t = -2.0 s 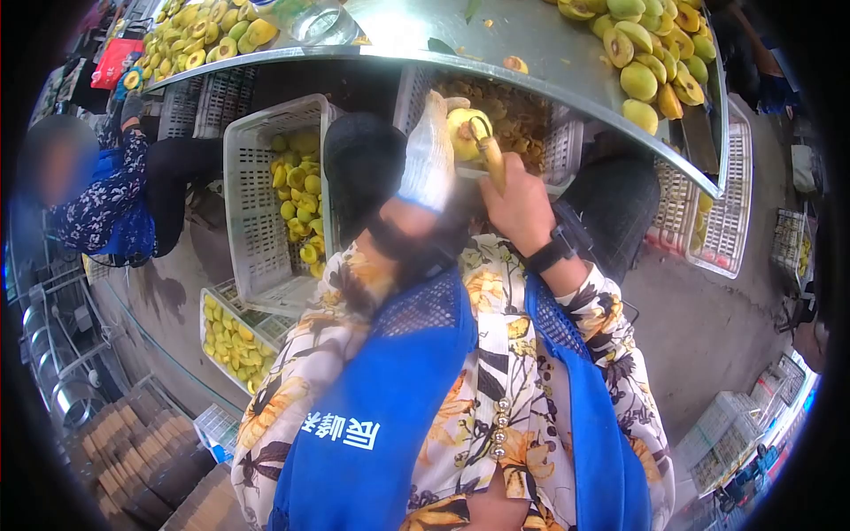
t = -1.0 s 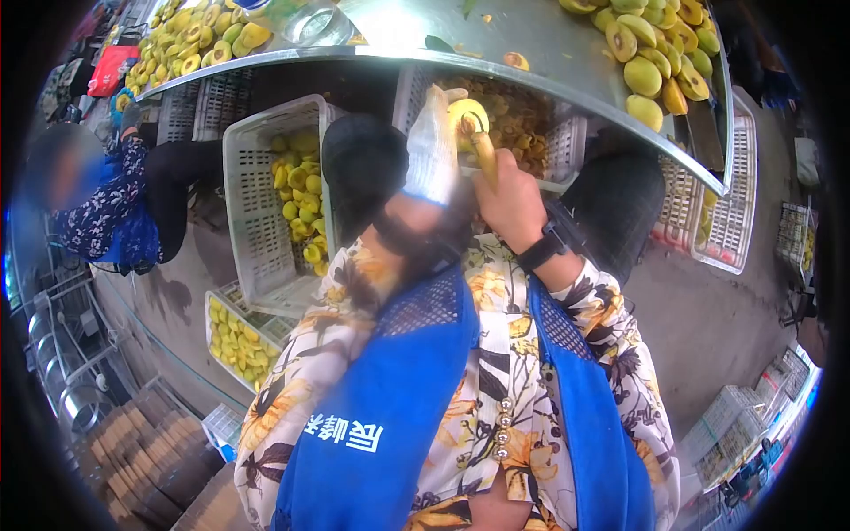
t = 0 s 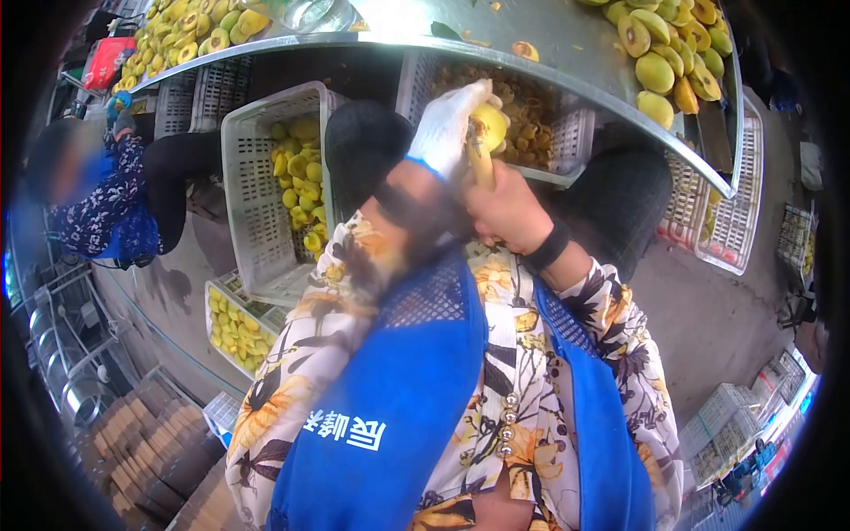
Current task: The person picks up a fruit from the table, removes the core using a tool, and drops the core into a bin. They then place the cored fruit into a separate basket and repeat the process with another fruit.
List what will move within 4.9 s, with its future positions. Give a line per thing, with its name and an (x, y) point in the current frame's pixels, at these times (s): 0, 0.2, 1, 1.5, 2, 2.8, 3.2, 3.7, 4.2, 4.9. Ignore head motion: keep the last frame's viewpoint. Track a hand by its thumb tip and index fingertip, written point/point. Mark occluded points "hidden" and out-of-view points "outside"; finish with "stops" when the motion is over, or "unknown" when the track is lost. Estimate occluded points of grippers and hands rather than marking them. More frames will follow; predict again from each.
wooden-handled coring tool: (481, 162) (482, 163) (494, 146) (518, 124) (590, 53) (512, 115) (506, 127) (506, 125) (500, 125) (489, 112)
yellow-green peach half: (487, 127) (488, 127) (400, 69) hidden hidden hidden hidden hidden hidden hidden
yellow peach half: hidden hidden outside outside (534, 8) (505, 71) (504, 89) (516, 83) (508, 84) (482, 68)
left hand: (483, 83)/(497, 104) (483, 84)/(499, 100) (351, 40)/(385, 46) outside (528, 33)/outside (476, 45)/(497, 46) (494, 52)/(510, 62) (510, 58)/(515, 62) (492, 47)/(502, 57) (449, 29)/(474, 47)
right hand: (468, 195)/(469, 190) (469, 199)/(469, 191) (502, 169)/(501, 151) (505, 153)/(510, 141) (562, 55)/(561, 54) (503, 137)/(519, 127) (507, 156)/(518, 145) (499, 158)/(510, 148) (492, 146)/(500, 134) (478, 158)/(474, 148)

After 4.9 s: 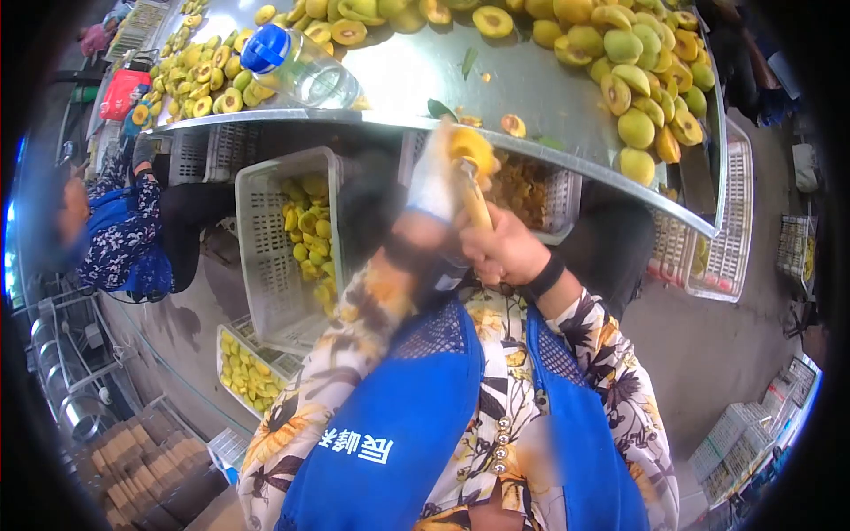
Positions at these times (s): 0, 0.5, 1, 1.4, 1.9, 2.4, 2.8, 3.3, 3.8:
wooden-handled coring tool: (475, 202) (482, 207) (570, 184) (526, 146) (483, 197) (489, 215) (492, 207) (487, 211) (482, 222)
yellow-green peach half: (491, 21) (491, 21) (530, 42) (480, 142) (461, 173) (466, 192) (481, 182) (488, 181) (487, 194)
left hand: (441, 117)/(464, 132) (384, 88)/(371, 74) (539, 63)/(530, 35) (484, 161)/(468, 110) (425, 131)/(465, 140) (478, 137)/(490, 168) (467, 126)/(493, 157) (481, 149)/(493, 157) (486, 156)/(497, 168)
right hand: (466, 244)/(463, 234) (474, 234)/(484, 220) (551, 194)/(558, 186) (500, 148)/(495, 151) (474, 218)/(491, 209) (493, 240)/(502, 228) (489, 234)/(500, 221) (476, 237)/(477, 230) (472, 244)/(471, 242)

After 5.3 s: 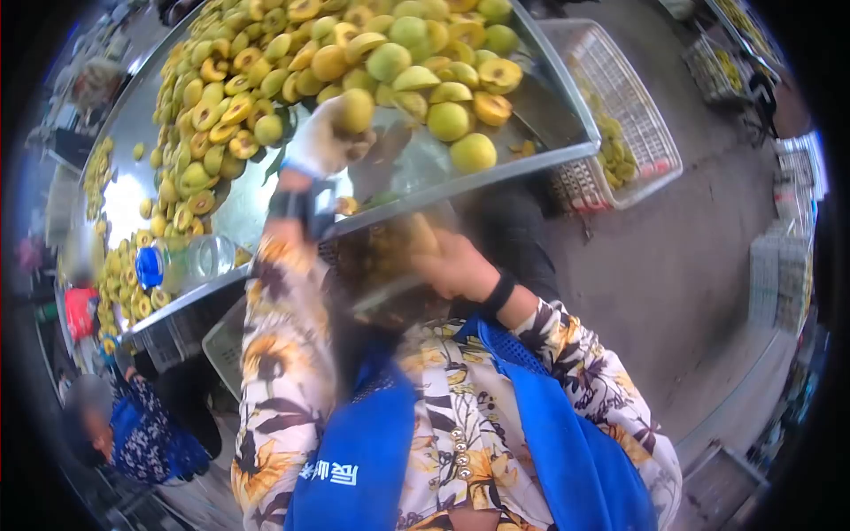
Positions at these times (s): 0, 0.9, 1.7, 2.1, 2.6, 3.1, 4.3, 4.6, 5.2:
wooden-handled coring tool: (422, 236) (375, 289) (368, 316) (349, 326) (384, 260) (472, 210) (350, 295) (355, 297) (348, 308)
yellow-green peach half: (353, 112) (341, 273) (347, 291) (315, 286) hidden hidden hidden hidden hidden
yellow peach half: (410, 106) (410, 106) (410, 106) (410, 106) (410, 106) (384, 132) (339, 266) (341, 264) (349, 268)
left hand: (360, 126)/(360, 108) (315, 266)/(333, 252) (316, 277)/(337, 270) (276, 276)/(300, 271) (313, 189)/(303, 165) (384, 128)/(373, 126) (305, 260)/(316, 257) (304, 261)/(321, 252) (315, 258)/(335, 252)
right hand: (415, 254)/(422, 253) (376, 305)/(389, 286) (369, 340)/(370, 326) (361, 351)/(353, 346) (390, 282)/(400, 268) (452, 234)/(465, 215) (355, 314)/(364, 300) (359, 313)/(367, 298) (355, 335)/(351, 329)

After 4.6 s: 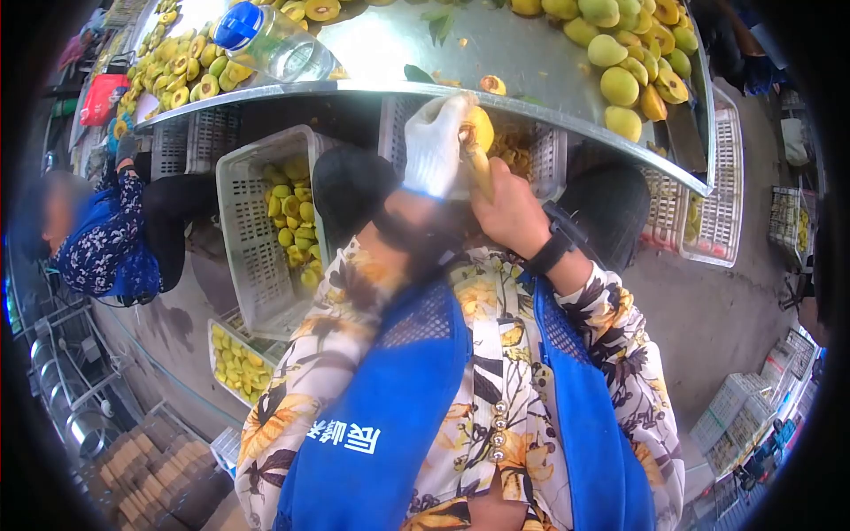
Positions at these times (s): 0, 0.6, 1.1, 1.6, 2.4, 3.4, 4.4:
wooden-handled coring tool: (478, 169) (470, 174) (465, 178) (571, 188) (539, 101) (487, 174) (469, 183)
yellow-green peach half: hidden hidden hidden (622, 50) (489, 127) (485, 143) (471, 150)
left hand: (461, 98)/(478, 102) (465, 105)/(484, 114) (308, 84)/(290, 79) (615, 58)/(623, 42) (480, 95)/(491, 94) (483, 140)/(500, 119) (460, 107)/(472, 120)
right hand: (476, 186)/(487, 178) (461, 206)/(456, 199) (463, 199)/(473, 185) (560, 203)/(570, 196) (521, 122)/(537, 100) (488, 199)/(500, 190) (459, 202)/(469, 192)

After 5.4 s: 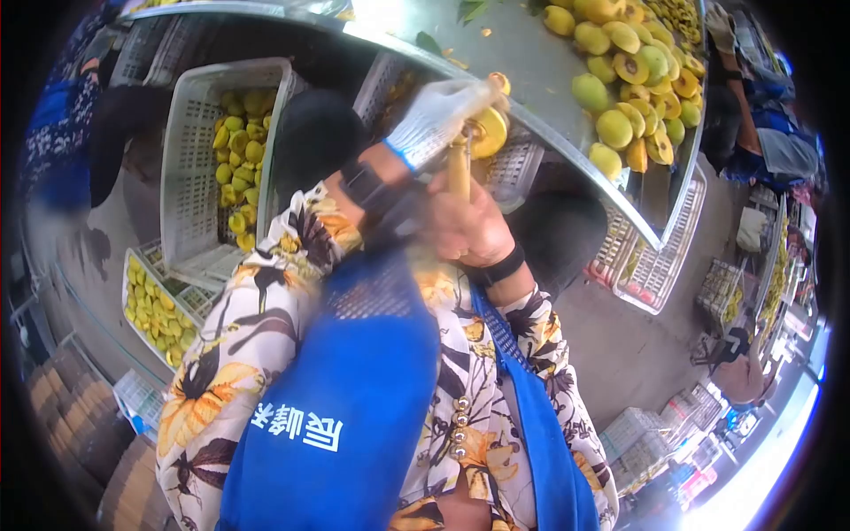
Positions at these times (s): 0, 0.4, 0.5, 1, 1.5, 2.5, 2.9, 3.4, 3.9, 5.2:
wooden-handled coring tool: (458, 170) (458, 165) (466, 159) (500, 171) (550, 214) (481, 173) (473, 163) (477, 168) (444, 168) (509, 165)
yellow-green peach half: (485, 131) (228, 95) (230, 99) hidden hidden hidden hidden hidden hidden hidden
green-skinned peach half: (590, 93) (590, 93) (590, 93) (590, 93) (596, 97) (485, 134) (490, 131) (492, 136) (304, 62) hidden
yellow-green peach half: (614, 129) (614, 129) (614, 129) (614, 129) (614, 129) (614, 129) (614, 129) (614, 129) (614, 129) (491, 119)
left hand: (487, 92)/(495, 94) (218, 51)/(240, 59) (206, 58)/(234, 67) (425, 25)/outside (607, 104)/(602, 91) (508, 102)/(505, 123) (499, 96)/(500, 103) (503, 102)/(508, 114) (318, 24)/(319, 27) (513, 62)/(529, 98)
right hand: (438, 200)/(433, 190) (445, 185)/(461, 177) (452, 178)/(469, 166) (487, 186)/(503, 176) (531, 221)/(545, 209) (475, 196)/(486, 189) (461, 185)/(466, 182) (453, 197)/(453, 192) (448, 198)/(453, 188) (500, 191)/(513, 189)

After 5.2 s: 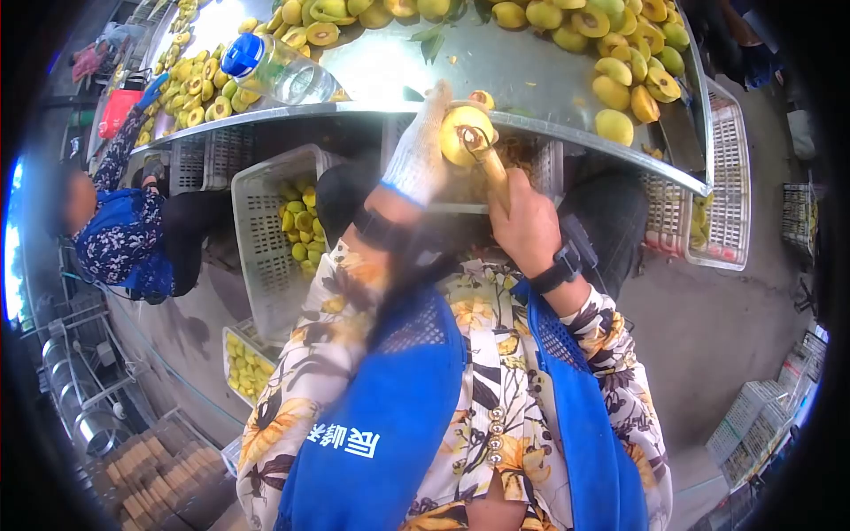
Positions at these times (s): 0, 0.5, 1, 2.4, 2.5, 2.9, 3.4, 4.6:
wooden-handled coring tool: (493, 169) (488, 178) (488, 203) (497, 176) (496, 179) (489, 180) (479, 191) (465, 205)
yellow-green peach half: (466, 135) (467, 150) (458, 181) (478, 149) (481, 154) (471, 150) (477, 156) (347, 147)
left hand: (440, 81)/(479, 102) (457, 94)/(482, 115) (478, 131)/(489, 173) (468, 129)/(473, 117) (470, 128)/(475, 120) (453, 104)/(474, 122) (467, 123)/(479, 132) (323, 122)/(347, 124)
right hand: (493, 195)/(507, 190) (499, 206)/(507, 194) (506, 232)/(509, 216) (488, 200)/(506, 192) (487, 208)/(503, 201) (483, 206)/(496, 199) (471, 213)/(482, 210) (467, 234)/(468, 223)

